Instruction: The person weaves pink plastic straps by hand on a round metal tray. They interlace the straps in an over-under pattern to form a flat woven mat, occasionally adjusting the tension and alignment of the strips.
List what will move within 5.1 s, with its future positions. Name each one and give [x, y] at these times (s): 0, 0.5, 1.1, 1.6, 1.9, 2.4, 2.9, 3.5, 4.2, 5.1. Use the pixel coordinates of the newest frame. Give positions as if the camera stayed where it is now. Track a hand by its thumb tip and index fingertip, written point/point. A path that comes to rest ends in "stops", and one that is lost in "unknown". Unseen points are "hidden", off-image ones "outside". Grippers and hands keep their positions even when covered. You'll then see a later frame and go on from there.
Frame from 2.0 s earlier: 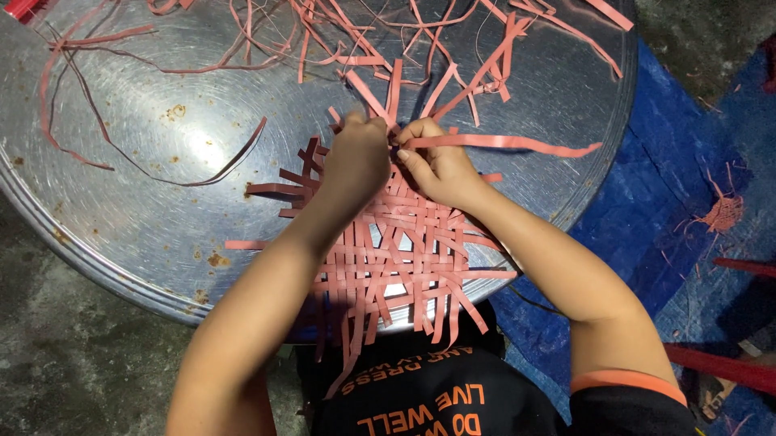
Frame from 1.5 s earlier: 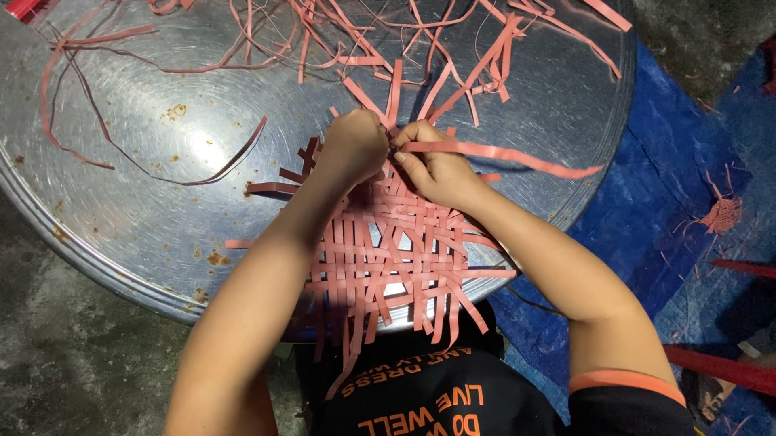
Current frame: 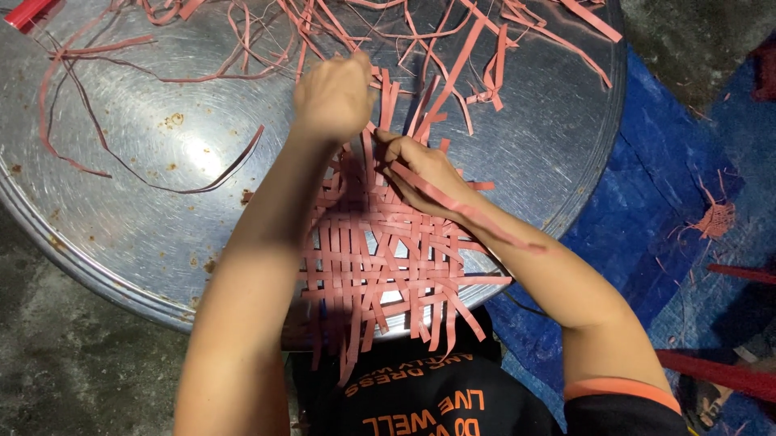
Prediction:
long pink plastic strap: [461, 208] [437, 233] [421, 240] [420, 238] [421, 238] [421, 238] [420, 237] [421, 240] [438, 224] [475, 167]
left hand: [374, 95]/[361, 83] [380, 120]/[367, 121] [367, 94]/[376, 98] [379, 119]/[378, 110] [382, 111]/[385, 104] [379, 109]/[388, 103] [389, 123]/[388, 104] [376, 97]/[374, 94] [376, 99]/[351, 105] [386, 180]/[394, 176]
right hand: [388, 169]/[390, 161] [390, 170]/[385, 174] [397, 171]/[390, 170] [395, 171]/[387, 171] [390, 169]/[389, 168] [389, 170]/[387, 167] [389, 168]/[396, 172] [396, 164]/[390, 169] [399, 144]/[388, 164] [387, 151]/[376, 146]

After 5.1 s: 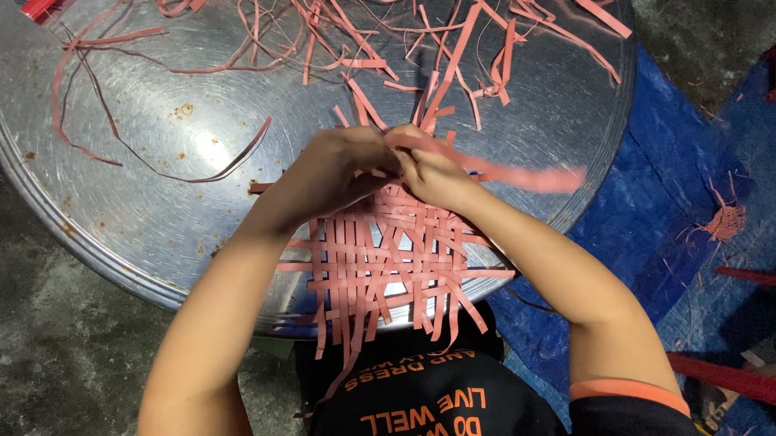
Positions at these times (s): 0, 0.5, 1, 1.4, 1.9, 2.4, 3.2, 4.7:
long pink plastic strap: [483, 167] [373, 45] [362, 48] [404, 129] [393, 126] [442, 138] [452, 121] [458, 83]
left hand: [394, 179]/[402, 175] [382, 158]/[390, 101] [343, 110]/[334, 130] [341, 134]/[335, 138] [336, 143]/[328, 146] [392, 141]/[364, 126] [354, 134]/[342, 108] [364, 151]/[362, 146]
right hand: [395, 149]/[384, 144] [396, 167]/[391, 155] [391, 164]/[396, 153] [396, 156]/[417, 94] [379, 159]/[368, 148] [363, 160]/[357, 151] [366, 158]/[370, 154] [373, 153]/[376, 146]

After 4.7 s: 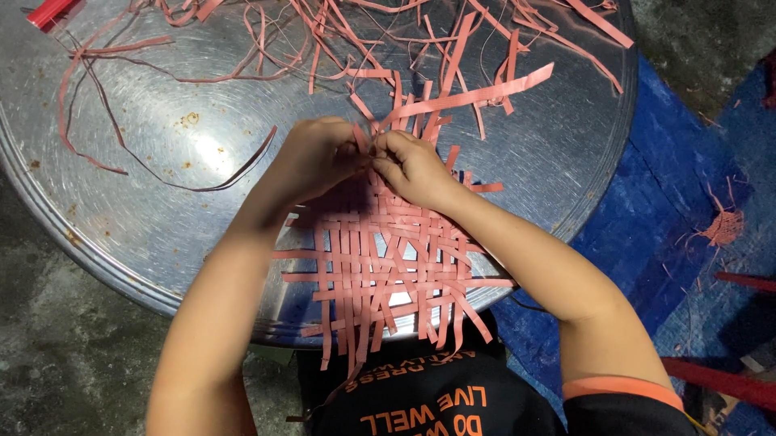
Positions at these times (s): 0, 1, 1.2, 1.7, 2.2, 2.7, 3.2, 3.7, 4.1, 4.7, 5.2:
pink woven mat: [390, 247] [390, 247] [389, 248] [386, 246] [385, 245] [388, 241] [390, 239] [389, 241] [388, 240] [384, 242] [375, 247]
long pink plastic strap: [461, 98] [307, 62] [254, 81] [218, 101] [218, 101] [287, 95] [347, 58] [404, 115] [358, 84] [236, 114] [236, 114]
left hand: [366, 160]/[363, 156] [358, 161]/[357, 162] [368, 159]/[353, 159] [339, 139]/[331, 131] [289, 141]/[217, 108] [287, 102]/[298, 94] [316, 88]/[355, 79] [353, 114]/[381, 116] [342, 110]/[349, 99] [280, 119]/[258, 92] [322, 286]/[300, 289]
right hand: [375, 162]/[377, 155] [372, 167]/[376, 172] [368, 171]/[369, 174] [372, 165]/[374, 154] [371, 167]/[370, 155] [370, 167]/[355, 144] [371, 168]/[362, 163] [377, 168]/[357, 143] [371, 170]/[364, 151] [367, 166]/[360, 145] [382, 143]/[377, 141]

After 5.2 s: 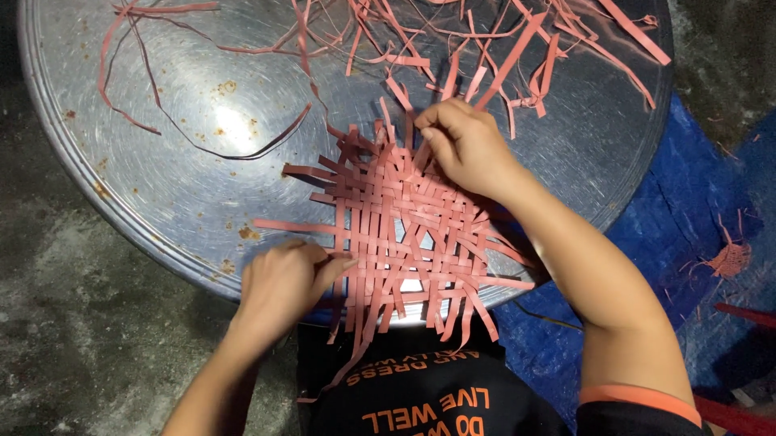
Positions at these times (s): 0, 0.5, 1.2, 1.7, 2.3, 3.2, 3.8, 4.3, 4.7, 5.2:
short pink plastic strap: hidden [447, 107] [447, 107] [452, 95] [443, 74] [460, 26] [543, 108] [520, 150] stops
left hand: [352, 266]/[327, 267] [397, 258]/[401, 196] [400, 250]/[403, 192] [398, 250]/[408, 203] [399, 252]/[402, 202] [394, 249]/[402, 203] [394, 246]/[404, 203] [431, 192]/[435, 178] [436, 203]/[440, 171] [439, 206]/[443, 169]
right hand: [427, 130]/[422, 128] [430, 254]/[427, 187] [422, 219]/[426, 191] [427, 149]/[430, 153] [439, 135]/[429, 149] [470, 39]/[479, 58] [530, 104]/[530, 101] [492, 132]/[478, 123] [501, 137]/[497, 143] [481, 181]/[497, 172]

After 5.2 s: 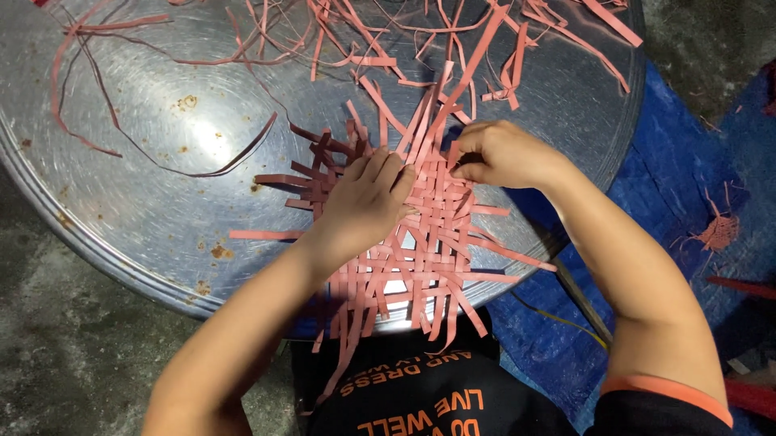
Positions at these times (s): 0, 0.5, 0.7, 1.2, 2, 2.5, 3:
pink woven mat: [386, 235] [330, 214] [317, 212] [301, 210] [293, 202] stops
long pink plastic strap: [252, 73] [252, 73] [252, 73] [252, 73] [263, 62] [265, 48] [277, 43]
left hand: [410, 205]/[410, 168] [361, 200]/[357, 176] [361, 232]/[349, 191] [363, 184]/[357, 156] [368, 194]/[345, 148] stops
right hand: [449, 177]/[465, 167] [425, 180]/[437, 188] [415, 182]/[426, 192] [403, 203]/[411, 212] [312, 60]/[308, 50] [292, 73]/[308, 71] [307, 58]/[314, 54]

